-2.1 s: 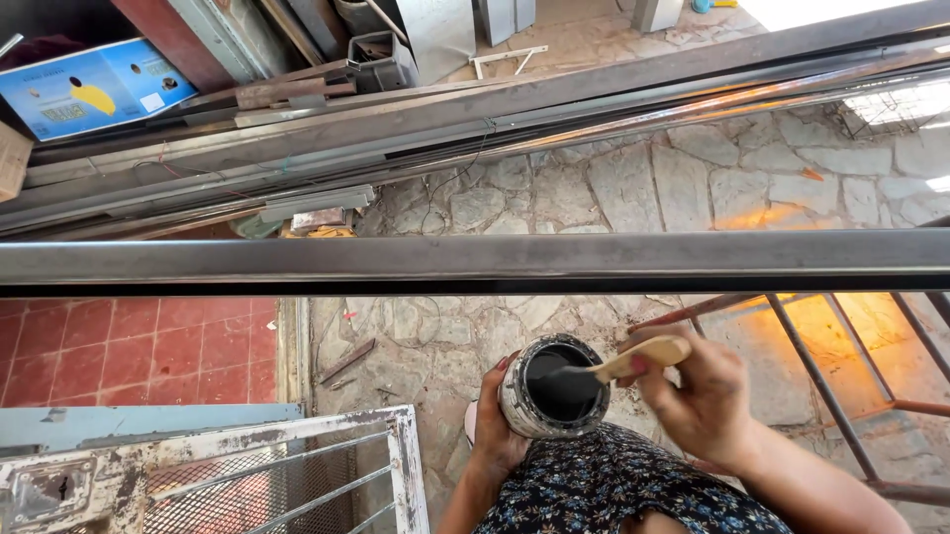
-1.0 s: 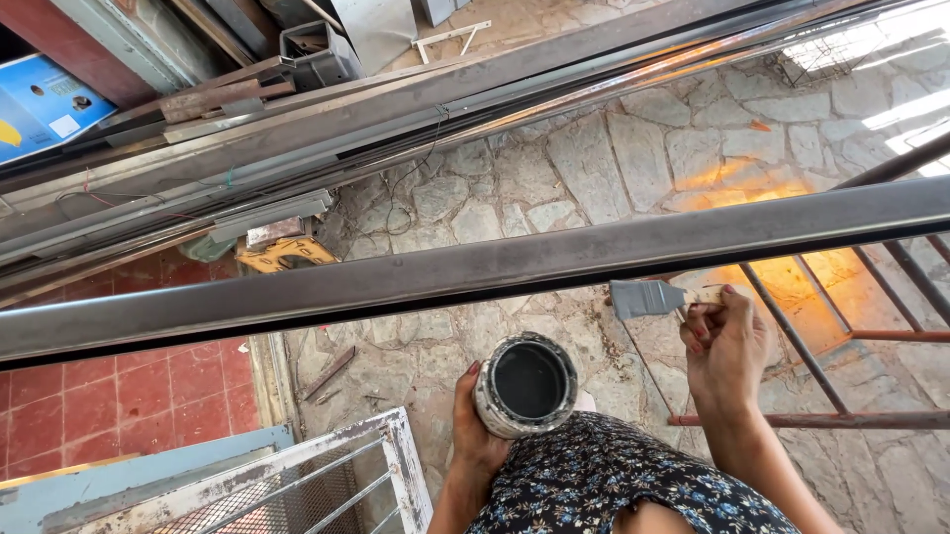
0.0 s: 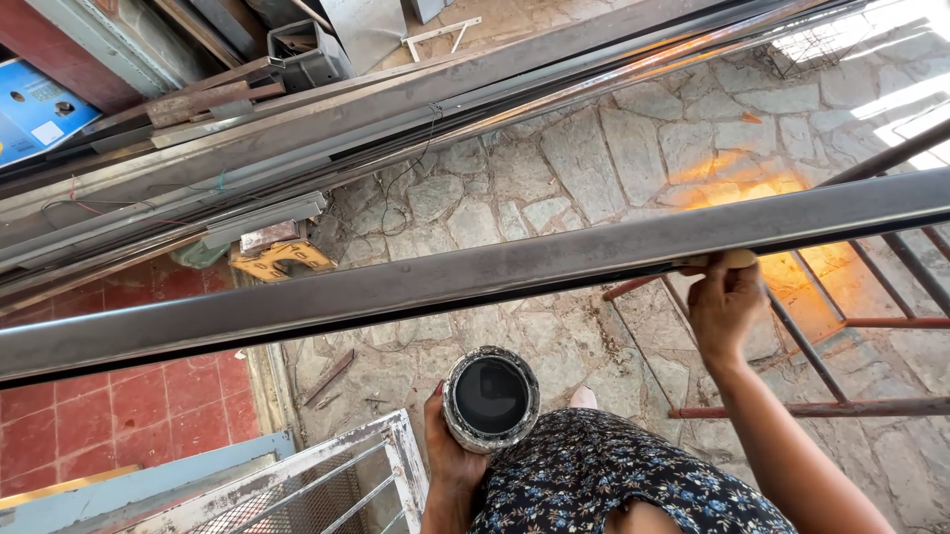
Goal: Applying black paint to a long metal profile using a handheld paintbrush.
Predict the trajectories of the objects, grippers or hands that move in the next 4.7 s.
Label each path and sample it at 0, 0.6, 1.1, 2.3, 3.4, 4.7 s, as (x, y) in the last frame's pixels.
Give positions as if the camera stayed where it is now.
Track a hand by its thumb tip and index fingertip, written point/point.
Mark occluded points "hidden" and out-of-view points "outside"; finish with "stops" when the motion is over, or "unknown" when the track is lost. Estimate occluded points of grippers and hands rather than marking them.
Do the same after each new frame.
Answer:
can of black paint: (490, 399) (482, 408) (470, 410) (421, 432) (362, 432) (399, 465)
wooden-handled paintbrush: (705, 263) (764, 266) (587, 283) (518, 301) (605, 284) (527, 315)
left hand: (443, 392)/(469, 373) (437, 398)/(465, 380) (428, 397)/(462, 381) (367, 435)/(409, 401) (315, 419)/(358, 400) (347, 479)/(376, 441)
right hand: (719, 253)/(713, 257) (780, 270)/(773, 261) (583, 288)/(585, 273) (513, 331)/(517, 289) (605, 290)/(611, 290) (557, 328)/(546, 310)

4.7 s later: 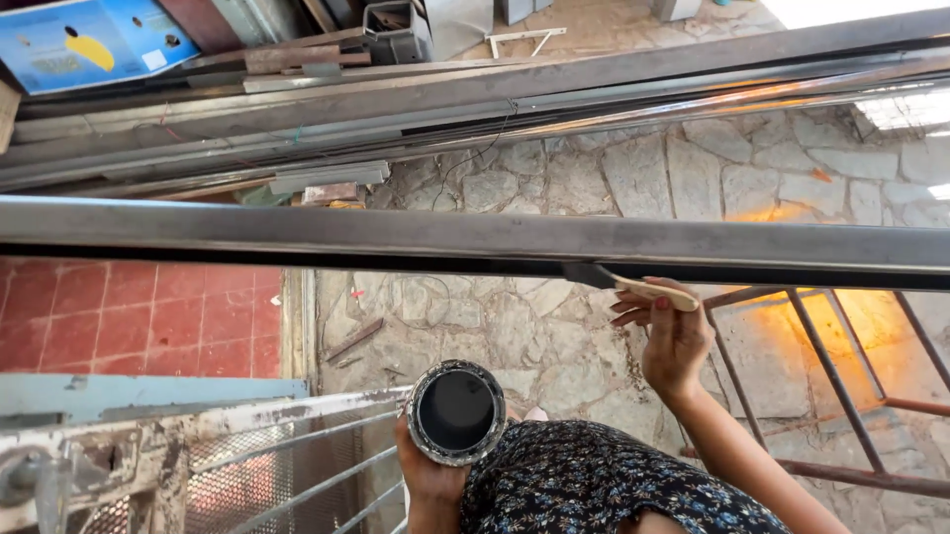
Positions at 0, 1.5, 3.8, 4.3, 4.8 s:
can of black paint: (456, 412) (357, 364) hidden hidden hidden
wooden-handled paintbrush: (629, 285) (446, 265) (834, 277) outside (939, 284)
left hand: (408, 413)/(436, 386) (315, 350)/(348, 335) unknown
right hand: (659, 301)/(649, 284) (470, 273)/(457, 263) (848, 272)/(825, 283) outside (934, 282)/(929, 296)

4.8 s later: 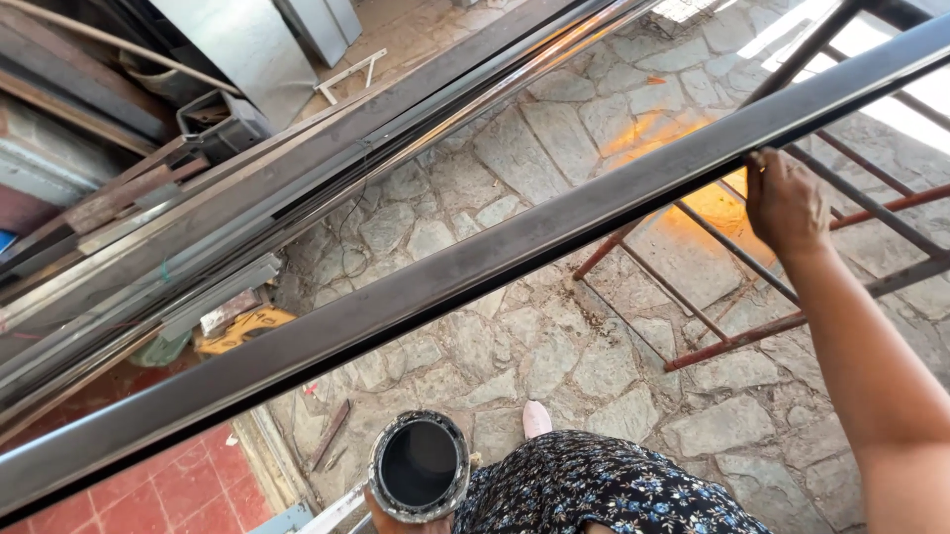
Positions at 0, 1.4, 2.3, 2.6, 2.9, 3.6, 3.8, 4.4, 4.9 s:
can of black paint: hidden (300, 525) (359, 497) (384, 480) (397, 470) (330, 495) (304, 512) (283, 510) (287, 509)
wooden-handled paintbrush: (757, 159) (245, 427) (319, 504) (361, 467) (416, 425) (348, 365) (319, 374) (433, 325) (417, 341)
right hand: (752, 160)/(756, 171) (278, 429)/(276, 429) (338, 491)/(334, 465) (393, 439)/(381, 426) (452, 401)/(438, 391) (380, 346)/(372, 354) (345, 350)/(342, 360) (451, 317)/(448, 312) (423, 360)/(418, 342)

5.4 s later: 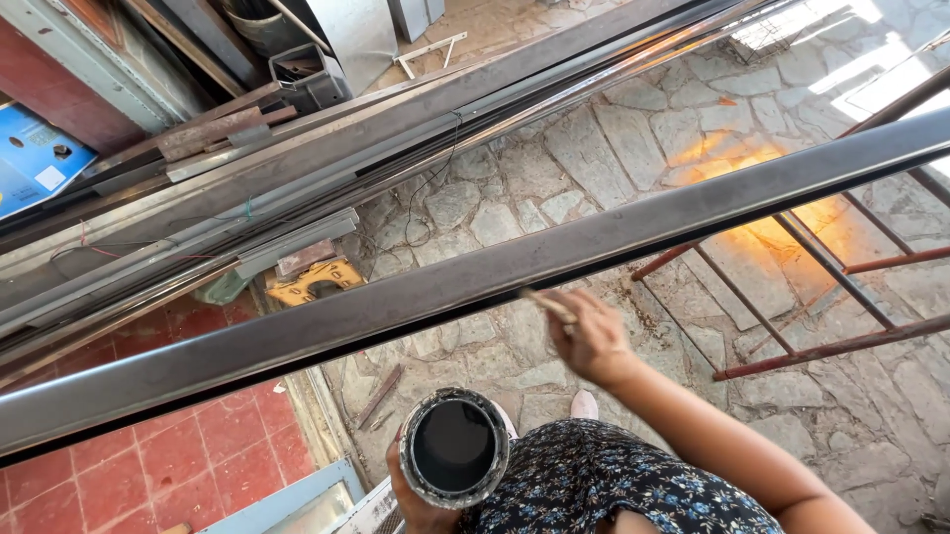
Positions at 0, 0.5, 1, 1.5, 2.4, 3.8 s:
can of black paint: (453, 448) (458, 443) (440, 472) (428, 486) (505, 451) (468, 491)
wooden-handled paintbrush: (546, 303) (627, 270) (431, 348) (431, 324) (659, 258) (521, 320)
left hand: (399, 435)/(430, 410) (397, 438)/(441, 402) (380, 468)/(425, 427) (372, 495)/(415, 448) (454, 472)/(478, 422) (411, 506)/(429, 472)
right hand: (548, 305)/(539, 287) (629, 279)/(630, 266) (439, 363)/(432, 342) (451, 325)/(449, 327) (700, 254)/(684, 252) (522, 326)/(510, 309)

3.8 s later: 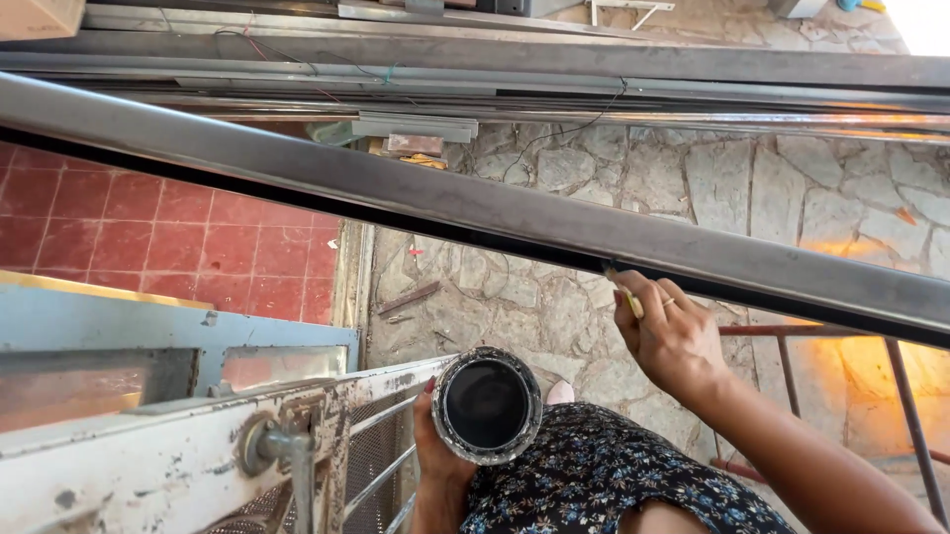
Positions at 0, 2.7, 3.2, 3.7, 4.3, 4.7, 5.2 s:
can of black paint: (485, 406) hidden hidden hidden (445, 396) (433, 399) (441, 394)
wooden-handled paintbrush: (623, 289) outside (862, 330) (720, 296) (597, 271) (493, 247) (623, 264)
right hand: (621, 295)/(619, 274) outside (857, 340)/(871, 323) (725, 305)/(732, 296) (595, 278)/(590, 263) (498, 258)/(499, 241) (641, 278)/(644, 268)

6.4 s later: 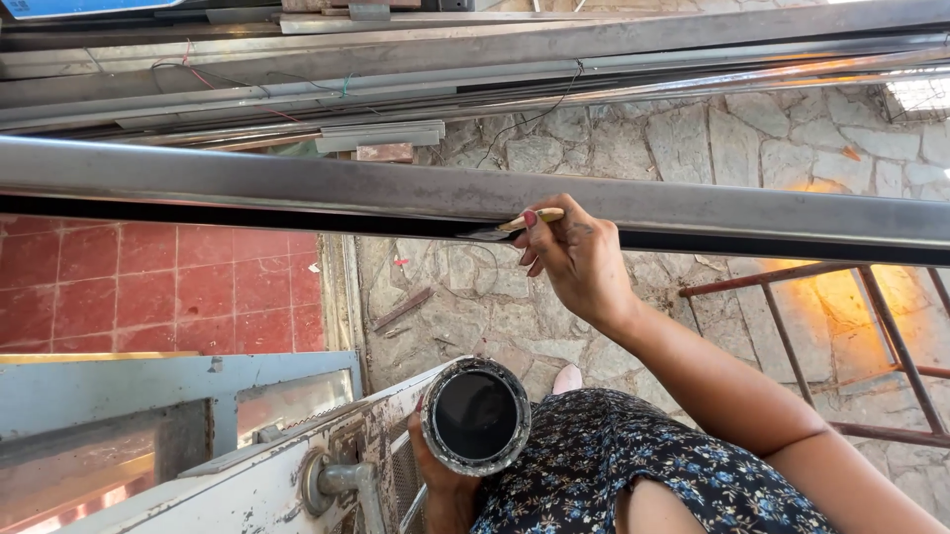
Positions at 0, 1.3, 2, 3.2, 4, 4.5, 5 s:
can of black paint: (475, 417) (530, 401) (530, 413) (580, 377) (591, 371) (592, 375) (553, 397)
wooden-handled paintbrush: (508, 227) (792, 246) (694, 241) outside outside (937, 252) (741, 248)
left hand: (412, 411)/(453, 383) (474, 383)/(512, 362) (474, 402)/(507, 378) (539, 356)/(563, 345) (595, 387)/(569, 344) (556, 352)/(576, 339) (505, 389)/(526, 367)
right hand: (528, 222)/(530, 223) (820, 245)/(804, 249) (716, 245)/(708, 243) outside outside (947, 262)/(944, 266) (736, 257)/(738, 249)

